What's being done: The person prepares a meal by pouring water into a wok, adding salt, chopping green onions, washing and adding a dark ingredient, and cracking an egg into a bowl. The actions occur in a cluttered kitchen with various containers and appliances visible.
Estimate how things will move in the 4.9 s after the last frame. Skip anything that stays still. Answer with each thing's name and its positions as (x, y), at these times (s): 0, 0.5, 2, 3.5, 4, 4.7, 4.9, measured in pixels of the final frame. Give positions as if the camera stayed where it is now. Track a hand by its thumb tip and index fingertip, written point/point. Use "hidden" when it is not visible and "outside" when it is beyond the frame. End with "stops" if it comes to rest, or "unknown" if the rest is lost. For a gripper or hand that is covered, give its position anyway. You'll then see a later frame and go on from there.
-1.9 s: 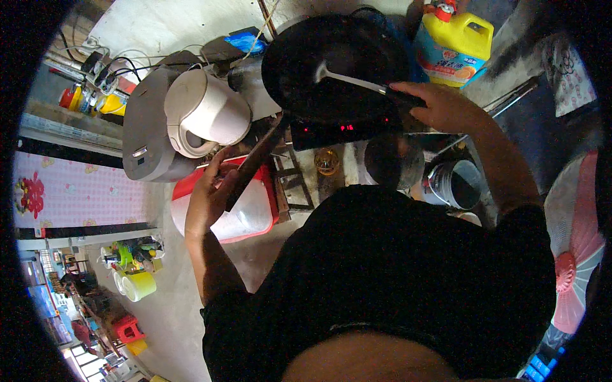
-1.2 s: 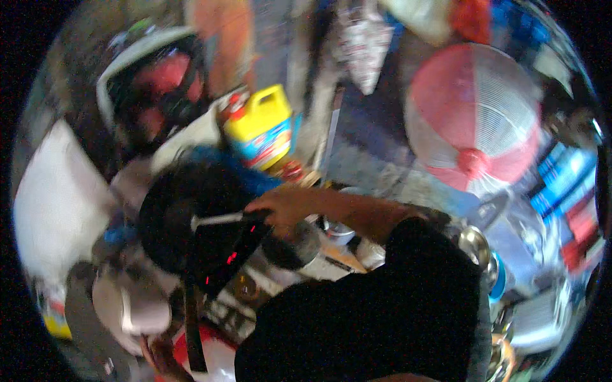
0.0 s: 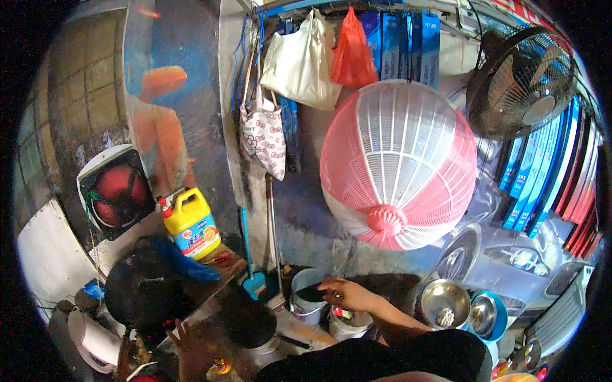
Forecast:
red plastic bag: (353, 55) (353, 55) (359, 41) (354, 64) (340, 59) (343, 55) (342, 54)
left hand: (208, 339)/(195, 318) (253, 292)/(247, 281) (240, 257)/(241, 252) (358, 99)/(351, 87) (329, 80)/(335, 78) (334, 65)/(335, 61) (333, 64)/(335, 60)
right hand: (327, 297)/(320, 287) (322, 121)/(319, 113) (351, 1)/(347, 2) (352, 49)/(351, 50) (344, 44)/(336, 41) (341, 62)/(335, 62) (338, 55)/(335, 55)

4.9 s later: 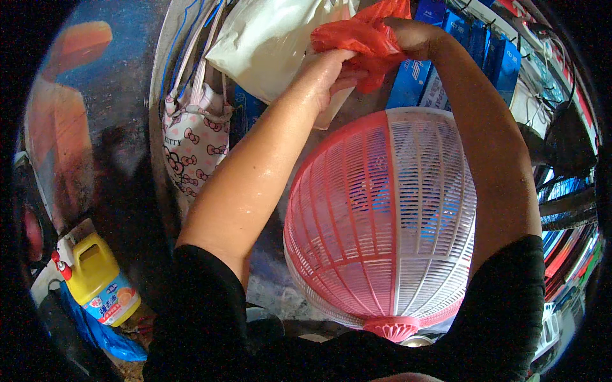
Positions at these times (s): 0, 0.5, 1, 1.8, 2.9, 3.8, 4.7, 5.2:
red plastic bag: (365, 40) (371, 46) (383, 40) (392, 32) (394, 23) (401, 15) (397, 28) (375, 18)
left hand: (355, 51)/(356, 46) (358, 35)/(335, 27) (359, 12)/(350, 8) (346, 29)/(361, 37) (377, 33)/(369, 7) (376, 14)/(363, 9) (364, 23)/(354, 10) (327, 55)/(303, 37)
right hand: (367, 38)/(355, 38) (368, 31)/(355, 32) (373, 20)/(361, 24) (389, 20)/(376, 22) (386, 21)/(368, 22) (424, 7)/(405, 4) (453, 50)/(438, 46) (472, 31)/(450, 40)

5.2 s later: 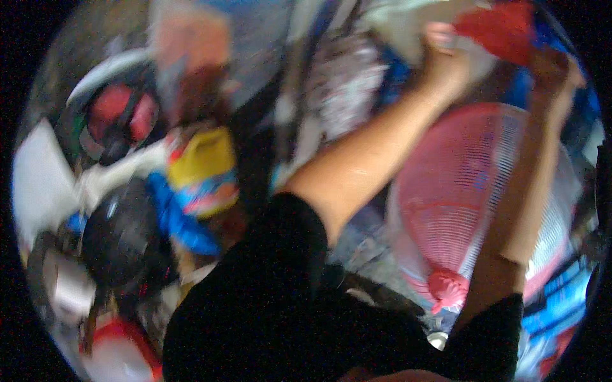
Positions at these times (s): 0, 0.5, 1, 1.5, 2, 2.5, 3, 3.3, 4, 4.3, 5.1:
brown egg: hidden hidden (251, 293) outside hidden hidden hidden hidden hidden hidden hidden
brown egg: hidden hidden (219, 279) outside hidden hidden hidden hidden hidden hidden hidden
brown egg: hidden hidden (236, 265) outside hidden hidden hidden hidden hidden hidden hidden
left hand: (464, 49)/(446, 28) (361, 114)/(332, 87) (215, 320)/(206, 301) outside outside outside outside unknown

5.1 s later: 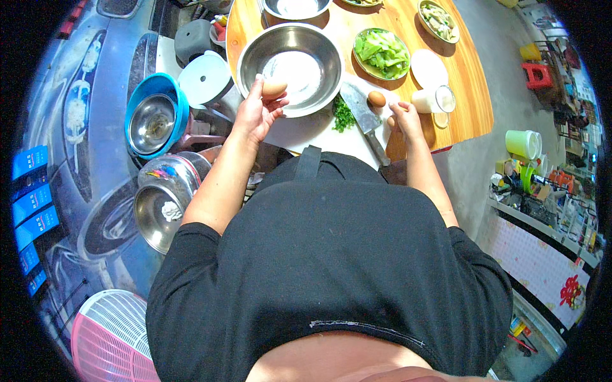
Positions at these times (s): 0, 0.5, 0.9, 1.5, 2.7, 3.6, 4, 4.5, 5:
brown egg: (393, 121) (396, 123) (392, 89) (297, 64) (303, 58) (305, 61) (319, 53) (329, 89) (235, 345)
brown egg: (274, 88) (265, 90) (275, 87) (292, 83) hidden (288, 77) (265, 80) (282, 138) (259, 262)
left hand: (257, 78)/(279, 85) (249, 79)/(272, 87) (261, 78)/(277, 82) (277, 67)/(297, 72) (299, 68)/(296, 55) (302, 62)/(303, 57) (260, 62)/(273, 66) (270, 132)/(284, 129) (248, 266)/(258, 256)
right hand: (389, 103)/(399, 102) (397, 104)/(399, 106) (401, 83)/(386, 78) (294, 73)/(300, 47) (306, 67)/(303, 48) (311, 73)/(294, 47) (316, 63)/(319, 47) (337, 85)/(321, 75) (243, 341)/(213, 344)

